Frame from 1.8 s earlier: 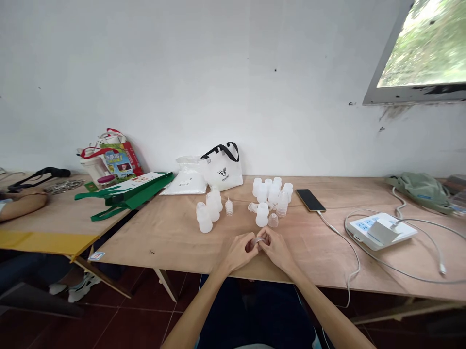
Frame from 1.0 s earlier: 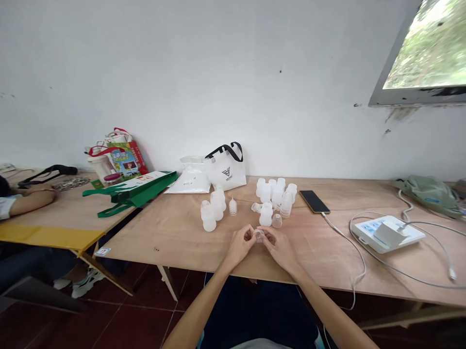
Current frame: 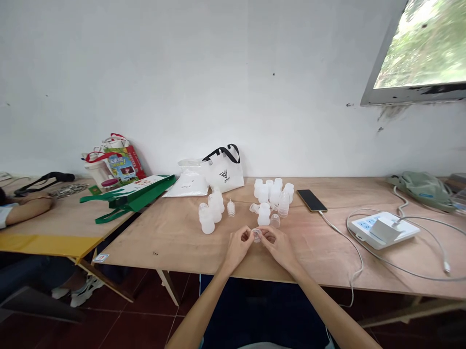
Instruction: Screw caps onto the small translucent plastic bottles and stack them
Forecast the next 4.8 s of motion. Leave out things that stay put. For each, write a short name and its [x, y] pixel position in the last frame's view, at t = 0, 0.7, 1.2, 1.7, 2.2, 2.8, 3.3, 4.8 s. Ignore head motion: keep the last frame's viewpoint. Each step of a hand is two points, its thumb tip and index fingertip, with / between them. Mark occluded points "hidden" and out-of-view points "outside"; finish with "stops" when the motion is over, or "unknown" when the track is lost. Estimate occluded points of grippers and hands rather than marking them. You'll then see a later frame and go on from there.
white screw ring with clear nipple: [256, 235] [258, 235] [259, 240] [261, 237] [263, 242] [258, 235] stops
left hand: [255, 233]/[253, 241] [257, 233]/[252, 245] [259, 238]/[250, 250] [261, 239]/[258, 247] [259, 247]/[256, 251] [256, 234]/[254, 242] stops
right hand: [259, 234]/[256, 231] [259, 233]/[257, 235] [259, 236]/[257, 239] [262, 238]/[260, 238] [265, 244]/[264, 243] [260, 235]/[254, 230] [260, 236]/[254, 236] [259, 235]/[256, 236]

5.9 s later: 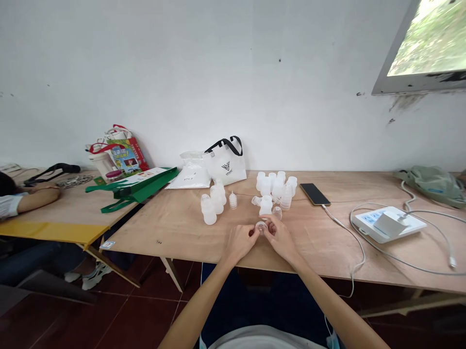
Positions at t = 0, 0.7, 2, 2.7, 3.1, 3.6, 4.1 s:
white screw ring with clear nipple: [261, 227] [258, 222] [239, 214] [247, 221] [249, 221] [250, 218] [249, 225]
translucent plastic bottle: [266, 207] [266, 207] [258, 229] [263, 227] [267, 230] [266, 227] [264, 232]
left hand: [258, 227]/[254, 242] [260, 224]/[261, 217] [245, 217]/[240, 210] [252, 220]/[244, 218] [255, 232]/[253, 217] [252, 229]/[248, 205] [250, 225]/[250, 217]
right hand: [262, 226]/[259, 219] [261, 224]/[258, 218] [259, 228]/[263, 214] [263, 232]/[256, 217] [258, 236]/[255, 223] [261, 232]/[260, 220] [262, 236]/[260, 224]

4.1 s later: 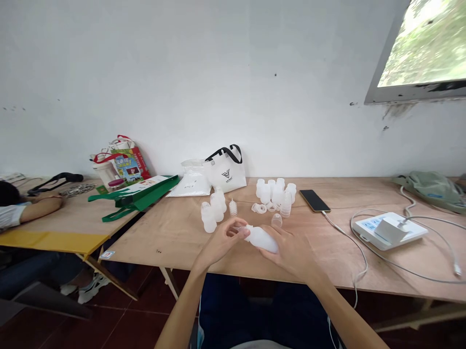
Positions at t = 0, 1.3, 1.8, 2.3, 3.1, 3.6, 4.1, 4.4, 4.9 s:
white screw ring with clear nipple: [248, 233] [252, 229] [254, 228] [259, 228] [251, 222] [254, 231] [254, 230] [257, 233] [218, 204]
translucent plastic bottle: [264, 239] [251, 243] [254, 241] [259, 240] [272, 228] [274, 237] [265, 241] [260, 240] [223, 222]
clear dome cap: [277, 221] [277, 221] [276, 220] [246, 229] [229, 216] [245, 229] [250, 226] [255, 229] [216, 199]
left hand: [250, 233]/[249, 224] [256, 234]/[255, 225] [256, 239]/[255, 221] [244, 236]/[252, 220] [232, 212]/[230, 212] [253, 225]/[249, 229] [264, 237]/[255, 226] [269, 243]/[259, 240] [227, 215]/[219, 200]
right hand: [262, 244]/[260, 232] [259, 245]/[258, 241] [275, 231]/[274, 211] [268, 245]/[258, 224] [269, 235]/[267, 221] [267, 243]/[267, 228] [260, 254]/[258, 239] [257, 248]/[253, 241] [254, 255]/[251, 244]

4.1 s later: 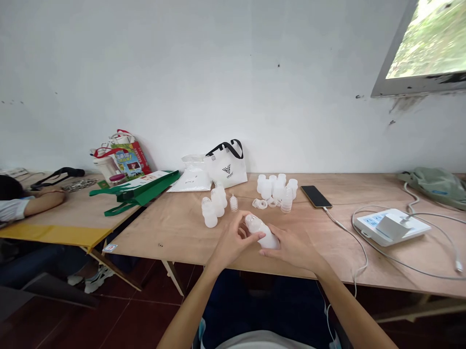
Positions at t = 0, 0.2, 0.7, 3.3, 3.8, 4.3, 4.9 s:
white screw ring with clear nipple: [255, 226] [258, 229] [219, 199] hidden hidden hidden hidden
translucent plastic bottle: [266, 237] [261, 236] [224, 218] hidden hidden [214, 193] [214, 193]
clear dome cap: [251, 222] [256, 225] [216, 195] hidden hidden hidden hidden
left hand: [265, 233]/[256, 222] [269, 239]/[260, 236] [228, 210]/[219, 196] unknown
right hand: [261, 249]/[259, 234] [257, 244]/[254, 236] [255, 250]/[251, 239] stops

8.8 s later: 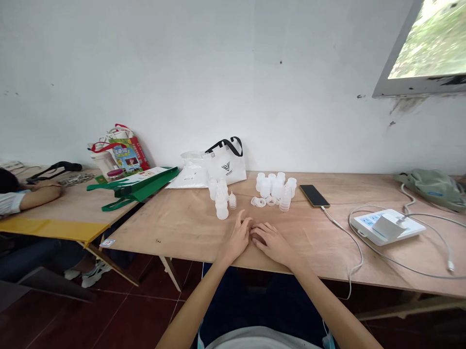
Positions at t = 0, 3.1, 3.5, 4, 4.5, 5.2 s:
clear silicone nipple: [232, 198] hidden [237, 199] [237, 197] [239, 190] [243, 215]
left hand: [247, 228]/[254, 222] [250, 217]/[250, 203] [255, 224]/[255, 215] [253, 222]/[252, 213] [250, 221]/[250, 212] [236, 225]/[241, 210]

